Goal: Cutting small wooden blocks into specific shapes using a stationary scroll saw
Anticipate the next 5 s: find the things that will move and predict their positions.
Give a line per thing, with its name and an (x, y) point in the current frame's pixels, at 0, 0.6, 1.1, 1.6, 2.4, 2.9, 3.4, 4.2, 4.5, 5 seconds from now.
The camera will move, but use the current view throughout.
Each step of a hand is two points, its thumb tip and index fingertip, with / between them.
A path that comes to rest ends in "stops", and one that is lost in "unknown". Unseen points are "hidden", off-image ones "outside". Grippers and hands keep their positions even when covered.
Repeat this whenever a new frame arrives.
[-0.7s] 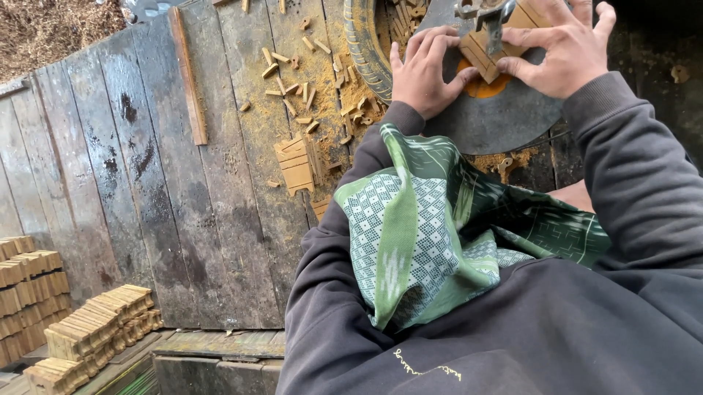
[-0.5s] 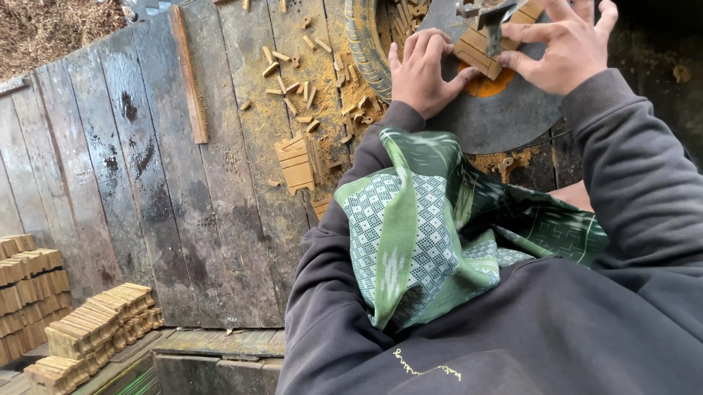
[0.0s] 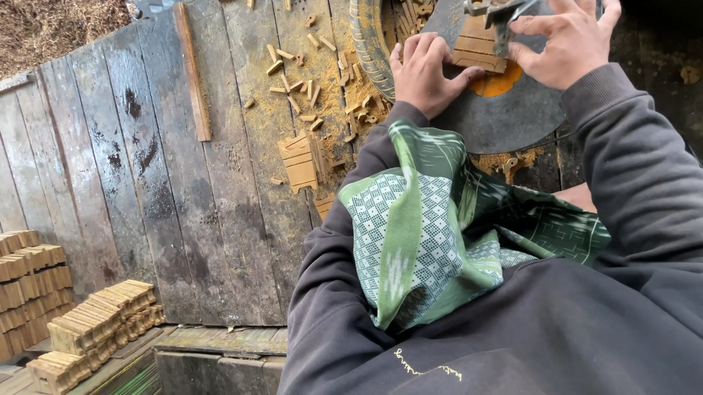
grooved wooden block: (481, 41) outside (545, 75) (508, 113) (500, 112) (497, 105) (496, 102) (496, 95) (496, 94) (506, 86)
left hand: (481, 72)/(447, 66) (449, 55)/(447, 45) (438, 60)/(436, 56) (478, 115)/(470, 83) (483, 126)/(479, 91) (478, 119)/(478, 83) (478, 116)/(478, 81) (477, 110)/(477, 77) (476, 108)/(475, 77) (478, 102)/(481, 76)
right hand: (506, 47)/(514, 30) (527, 12)/(546, 2) (541, 105)/(561, 88) (526, 141)/(524, 117) (484, 140)/(503, 104) (484, 133)/(499, 102) (482, 127)/(497, 99) (481, 122)/(497, 95) (482, 121)/(497, 93) (505, 110)/(503, 87)

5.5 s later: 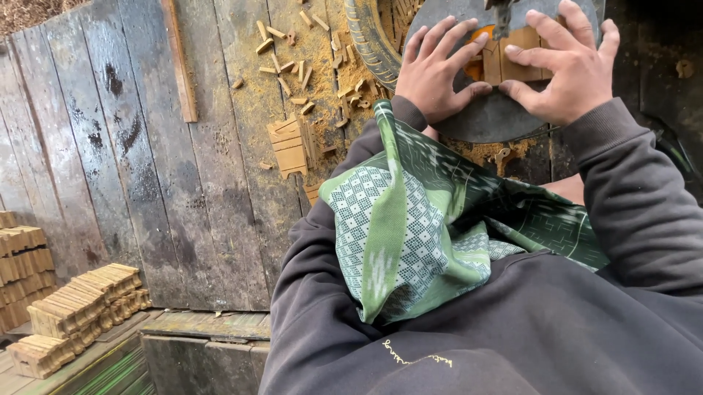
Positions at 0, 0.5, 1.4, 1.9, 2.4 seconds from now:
grooved wooden block: (516, 57) (516, 52) (516, 44) (513, 36) (507, 27)
left hand: (489, 87)/(487, 35) (490, 82)/(485, 32) (491, 74)/(483, 24) (492, 69)/(480, 21) (480, 58)/(465, 42)
right hand: (504, 88)/(512, 57) (505, 83)/(510, 50) (507, 71)/(510, 42) (510, 51)/(510, 40) (510, 36)/(513, 24)

